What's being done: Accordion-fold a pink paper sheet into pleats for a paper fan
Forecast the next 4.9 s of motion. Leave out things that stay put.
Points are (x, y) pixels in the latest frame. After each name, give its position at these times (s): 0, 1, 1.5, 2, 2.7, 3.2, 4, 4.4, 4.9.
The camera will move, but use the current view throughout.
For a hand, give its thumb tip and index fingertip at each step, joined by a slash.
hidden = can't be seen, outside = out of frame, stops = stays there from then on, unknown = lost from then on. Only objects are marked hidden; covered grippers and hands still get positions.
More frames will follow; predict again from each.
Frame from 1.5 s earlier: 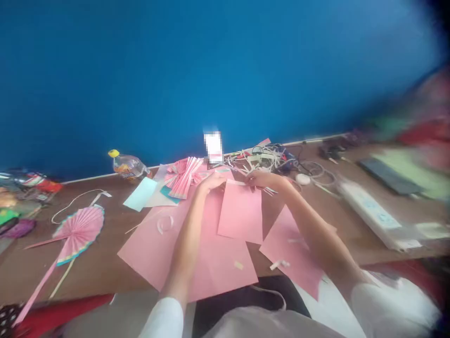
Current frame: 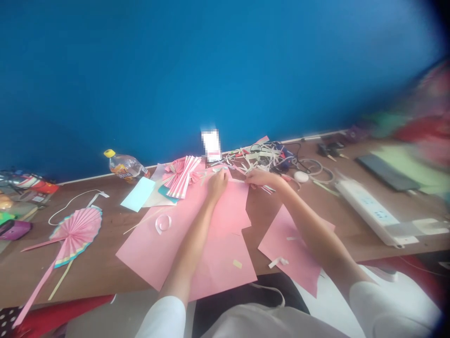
small pink paper sheet: (229, 206) (229, 206) (229, 206) (229, 206) (229, 206) (229, 206) (233, 205) (234, 204) (236, 198)
left hand: (225, 174)/(225, 177) (238, 181)/(227, 177) (236, 179)/(226, 179) (236, 180)/(226, 179) (212, 166)/(212, 170) (236, 182)/(235, 180) (233, 178)/(233, 177) (232, 178)/(233, 177) (228, 172)/(229, 173)
right hand: (248, 183)/(253, 187) (252, 187)/(254, 191) (251, 186)/(253, 191) (251, 186)/(254, 186) (250, 174)/(251, 176) (245, 183)/(243, 182) (241, 178)/(238, 178) (240, 179)/(237, 178) (240, 174)/(237, 163)

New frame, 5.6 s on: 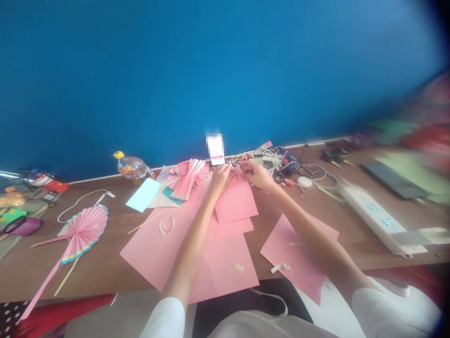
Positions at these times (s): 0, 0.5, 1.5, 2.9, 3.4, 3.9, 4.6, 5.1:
small pink paper sheet: (236, 197) (238, 201) (253, 204) (251, 207) (239, 205) (239, 206) (243, 205) (249, 201)
left hand: (236, 173)/(235, 172) (233, 174)/(234, 176) (236, 180)/(237, 179) (240, 183)/(242, 180) (236, 178)/(238, 179) stops
right hand: (243, 174)/(240, 167) (244, 176)/(242, 166) (241, 177)/(239, 178) (245, 178)/(243, 180) (245, 179)/(242, 169) (247, 179)/(240, 172) (247, 179)/(243, 173) (246, 173)/(242, 164)

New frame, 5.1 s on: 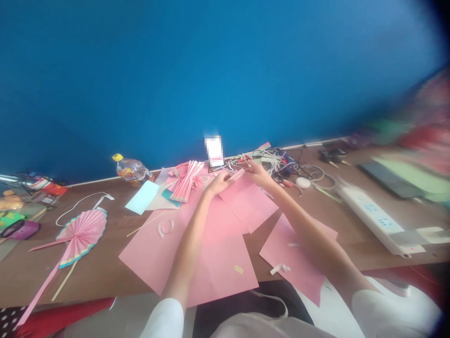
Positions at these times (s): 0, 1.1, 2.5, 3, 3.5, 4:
small pink paper sheet: (248, 202) (253, 204) (243, 201) (230, 194) (237, 214) (236, 209)
left hand: (237, 180)/(235, 179) (242, 181)/(236, 186) (231, 182)/(224, 184) (214, 180)/(214, 178) (230, 193)/(231, 184) (223, 196)/(225, 194)
right hand: (245, 174)/(241, 165) (244, 175)/(239, 168) (264, 163)/(261, 161) (253, 183)/(251, 174) (258, 177)/(251, 168) (259, 165)/(254, 159)

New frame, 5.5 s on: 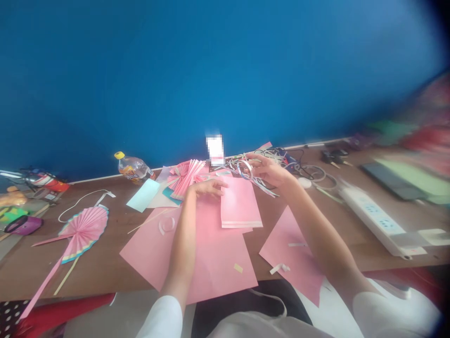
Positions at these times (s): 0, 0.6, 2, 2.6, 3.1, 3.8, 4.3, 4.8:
small pink paper sheet: (240, 202) (238, 208) stops
thin white tape strip: (247, 165) (248, 167) (237, 167) (233, 165) (229, 167) (230, 167) (230, 171) (235, 175)
left hand: (224, 195)/(229, 189) (225, 202)/(222, 201) (241, 173)/(238, 163) (236, 168)/(239, 164) (223, 160)/(225, 162) (218, 156)/(233, 166) (220, 157)/(238, 173) (224, 167)/(229, 169)
right hand: (254, 172)/(248, 157) (254, 171)/(250, 157) (239, 171)/(239, 165) (236, 173)/(240, 168) (238, 180)/(235, 172) (239, 179)/(235, 177) (244, 161)/(236, 169) (242, 177)/(241, 176)

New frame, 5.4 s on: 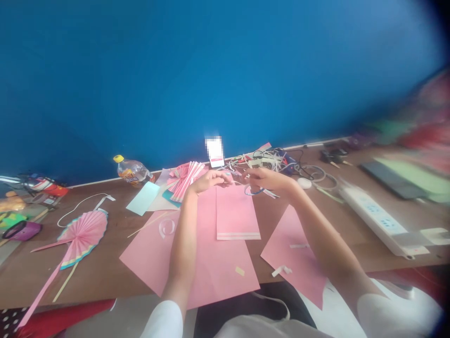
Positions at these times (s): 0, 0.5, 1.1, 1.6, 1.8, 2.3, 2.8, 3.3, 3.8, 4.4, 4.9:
left hand: (227, 180)/(231, 183) (227, 176)/(225, 170) (221, 183)/(221, 177) (229, 181)/(231, 177) (237, 178)/(240, 183) (224, 184)/(221, 187) (223, 188)/(218, 192) (220, 189)/(215, 192) (220, 190)/(216, 193) (219, 189)/(214, 193) (242, 174)/(242, 178)
right hand: (248, 181)/(243, 182) (249, 183)/(250, 189) (251, 179)/(252, 182) (248, 182)/(249, 185) (246, 178)/(246, 182) (251, 182)/(253, 186) (252, 185)/(254, 188) (250, 186)/(251, 187) (255, 185)/(253, 186) (253, 185)/(252, 186) (244, 178)/(242, 182)

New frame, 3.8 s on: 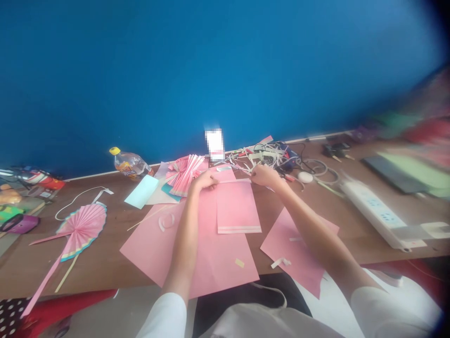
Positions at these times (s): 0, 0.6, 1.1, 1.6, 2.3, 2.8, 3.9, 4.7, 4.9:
thin white tape strip: (235, 180) (235, 181) (241, 171) (235, 167) (234, 167) (233, 165) (234, 168) (234, 167) (232, 170)
left hand: (220, 183)/(216, 186) (218, 183)/(213, 186) (243, 167)/(242, 171) (243, 170)/(240, 173) (239, 171)/(237, 174) (225, 162)/(222, 167) (232, 174)/(237, 170) (223, 167)/(223, 174) (220, 170)/(216, 177)
right hand: (255, 179)/(253, 179) (253, 178)/(252, 180) (245, 171)/(243, 175) (247, 171)/(241, 174) (244, 173)/(243, 174) (252, 161)/(249, 160) (251, 173)/(249, 174) (250, 165)/(250, 168) (251, 169)/(251, 172)

